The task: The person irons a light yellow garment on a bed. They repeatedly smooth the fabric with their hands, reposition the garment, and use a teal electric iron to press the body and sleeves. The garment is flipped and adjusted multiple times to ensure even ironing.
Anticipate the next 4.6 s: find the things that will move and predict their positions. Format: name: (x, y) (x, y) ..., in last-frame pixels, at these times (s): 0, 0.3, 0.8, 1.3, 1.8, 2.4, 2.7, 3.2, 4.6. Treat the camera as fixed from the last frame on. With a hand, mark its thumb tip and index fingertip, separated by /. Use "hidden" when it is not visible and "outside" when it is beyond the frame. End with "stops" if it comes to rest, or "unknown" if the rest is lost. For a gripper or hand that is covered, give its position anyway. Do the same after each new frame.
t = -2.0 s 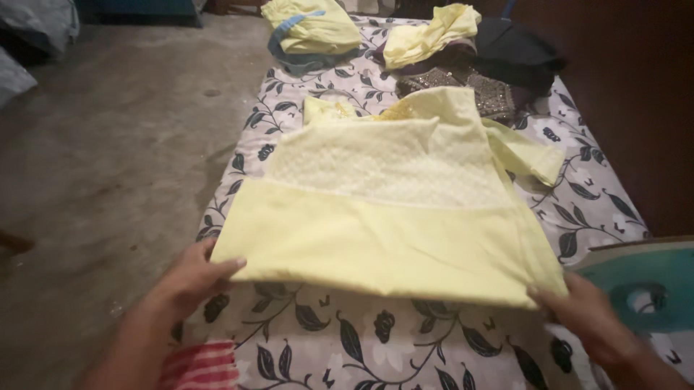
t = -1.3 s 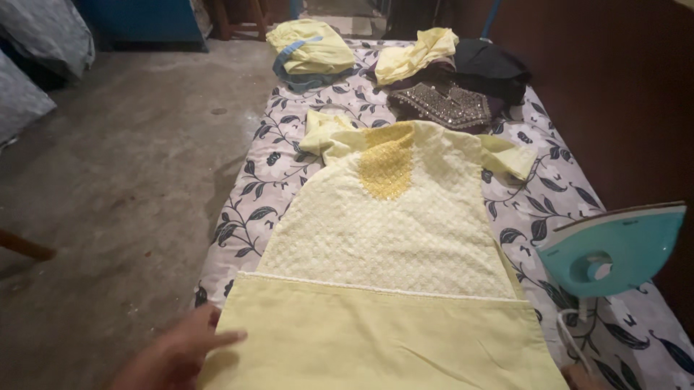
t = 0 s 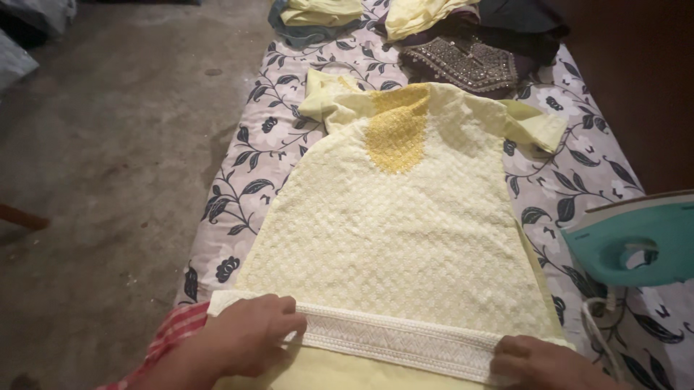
light yellow embroidered tunic: (395, 213) (392, 209) (390, 207) (393, 202) (394, 203) (395, 198) (393, 202) (394, 193) (395, 190)
left hand: (291, 351)/(294, 335) (288, 229)/(282, 211) (296, 141)/(312, 159) (306, 116)/(297, 104) (294, 91)/(315, 118) (304, 98)/(301, 82) (321, 125)/(296, 90) (312, 150)/(297, 130) (393, 193)/(396, 165)
right hand: (500, 381)/(499, 372) (489, 257)/(502, 237) (477, 155)/(491, 171) (486, 133)/(487, 134) (480, 121)/(491, 125) (491, 110)/(499, 104) (487, 127)/(513, 114) (487, 149)/(509, 135) (407, 188)/(406, 162)

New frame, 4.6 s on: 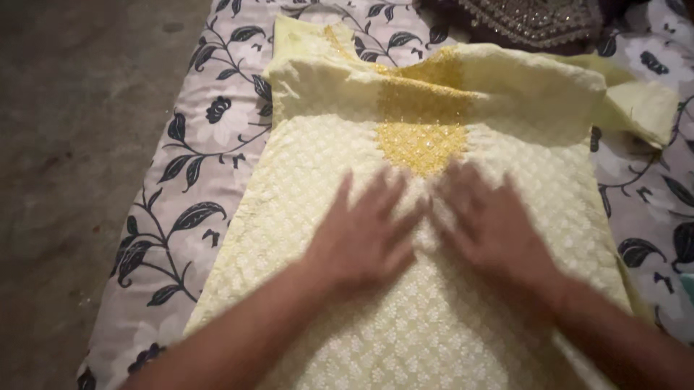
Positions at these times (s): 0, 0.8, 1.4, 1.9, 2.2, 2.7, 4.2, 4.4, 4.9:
left hand: (418, 244)/(419, 190) (249, 223)/(232, 202) (248, 260)/(227, 232) (300, 263)/(283, 212) (397, 257)/(397, 207) (403, 172)/(396, 133) (536, 380)/(519, 313) outside outside
right hand: (437, 230)/(434, 182) (417, 286)/(416, 231) (371, 319)/(374, 250) (478, 275)/(485, 222) (456, 254)/(451, 202) (469, 182)/(472, 139) (616, 367)/(623, 318) outside outside

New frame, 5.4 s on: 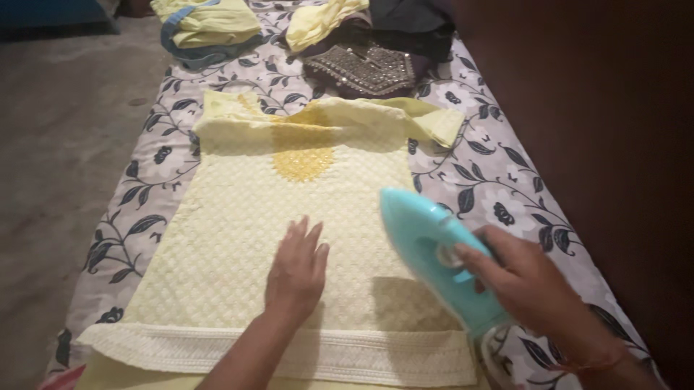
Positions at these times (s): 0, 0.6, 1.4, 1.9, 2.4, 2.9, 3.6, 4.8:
teal electric iron: (442, 258) (382, 281) (415, 180) (404, 243) (365, 201) (357, 204) (405, 268) (413, 171)
left hand: (326, 249)/(320, 226) (278, 269)/(262, 237) (289, 273)/(266, 237) (281, 273)/(262, 239) (273, 267)/(252, 239) (264, 267)/(243, 240) (270, 271)/(255, 243) (346, 258)/(337, 222)
right hand: (455, 249)/(457, 258) (359, 259)/(372, 264) (374, 143)/(396, 157) (361, 208)/(371, 227) (315, 170)/(332, 181) (301, 175)/(317, 194) (362, 241)/(382, 248) (368, 137)/(384, 160)

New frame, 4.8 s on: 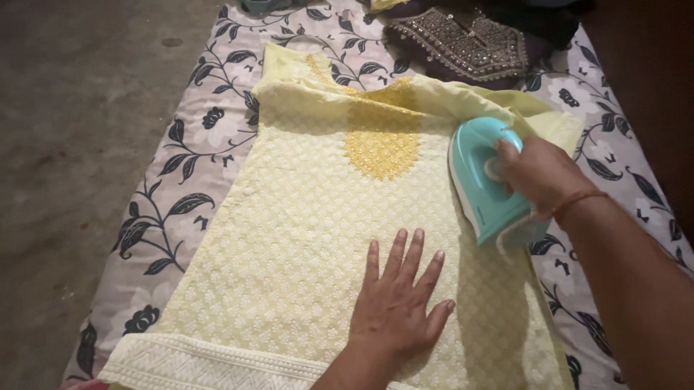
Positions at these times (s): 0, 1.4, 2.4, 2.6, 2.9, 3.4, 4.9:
teal electric iron: (493, 180) (297, 141) (217, 344) (303, 329) (367, 297) (250, 324) (372, 315)
left hand: (451, 304)/(439, 251) (289, 249)/(267, 213) (120, 256)/(123, 214) (224, 272)/(225, 231) (245, 286)/(233, 241) (178, 261)/(174, 225) (308, 282)/(305, 241)
right hand: (498, 147)/(507, 180) (283, 110)/(312, 134) (216, 347)/(250, 324) (319, 339)/(338, 321) (379, 290)/(396, 301) (250, 315)/(282, 312) (370, 307)/(392, 295)

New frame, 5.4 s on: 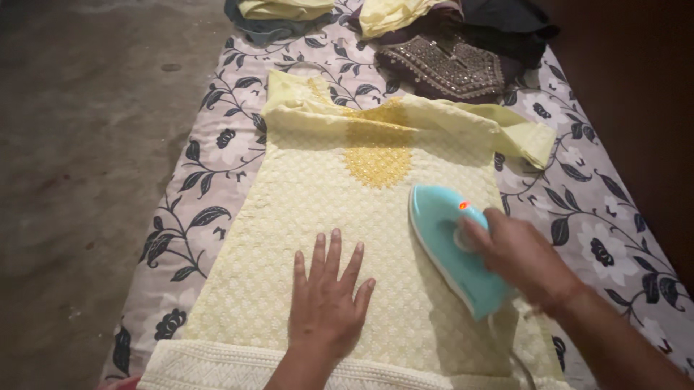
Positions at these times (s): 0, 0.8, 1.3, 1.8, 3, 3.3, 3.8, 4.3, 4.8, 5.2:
light yellow embroidered tunic: (372, 230) (372, 230) (372, 230) (372, 230) (372, 230) (372, 230) (372, 230) (376, 233) (364, 321) (364, 340)
teal electric iron: (458, 247) (477, 317) (487, 284) (524, 297) (612, 243) (617, 242) (627, 253) stops
left hand: (372, 282)/(360, 241) (449, 325)/(439, 282) (475, 324)/(465, 280) (592, 324)/(584, 306) (647, 346)/(645, 302) (446, 283)/(444, 255) (269, 232)/(239, 213) (249, 233)/(230, 223) (196, 368)/(195, 332) (204, 327)/(186, 306)
right hand: (464, 224)/(478, 240) (516, 313)/(539, 322) (529, 265)/(543, 282) (617, 310)/(615, 321) (657, 318)/(669, 283) (642, 317)/(674, 301) (512, 276)/(542, 258) (524, 266)/(525, 275) (539, 356)/(541, 356) (530, 364)/(555, 361)

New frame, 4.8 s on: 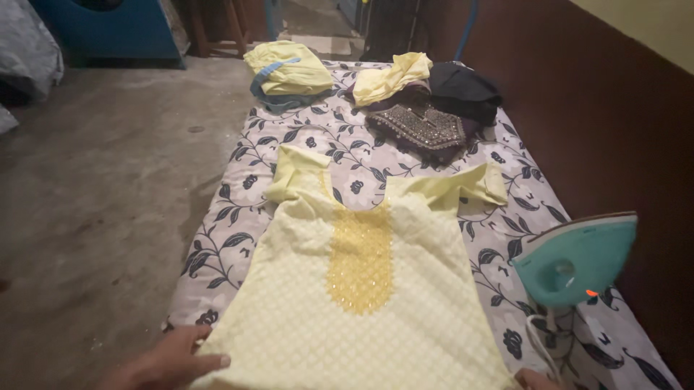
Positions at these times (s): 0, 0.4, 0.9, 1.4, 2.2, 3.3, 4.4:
light yellow embroidered tunic: (360, 330) (360, 343) (363, 334) (365, 320) (363, 287) stops
left hand: (227, 362)/(223, 339) (235, 327)/(219, 314) (278, 219)/(292, 228) (271, 212)/(261, 199) (278, 185)/(259, 171) (268, 213)/(256, 194) (294, 225)/(285, 204)
right hand: (506, 357)/(510, 358) (496, 360)/(517, 357) (454, 224)/(462, 236) (468, 217)/(476, 213) (322, 179)/(329, 173) (303, 187)/(311, 168) (300, 194)/(307, 175)

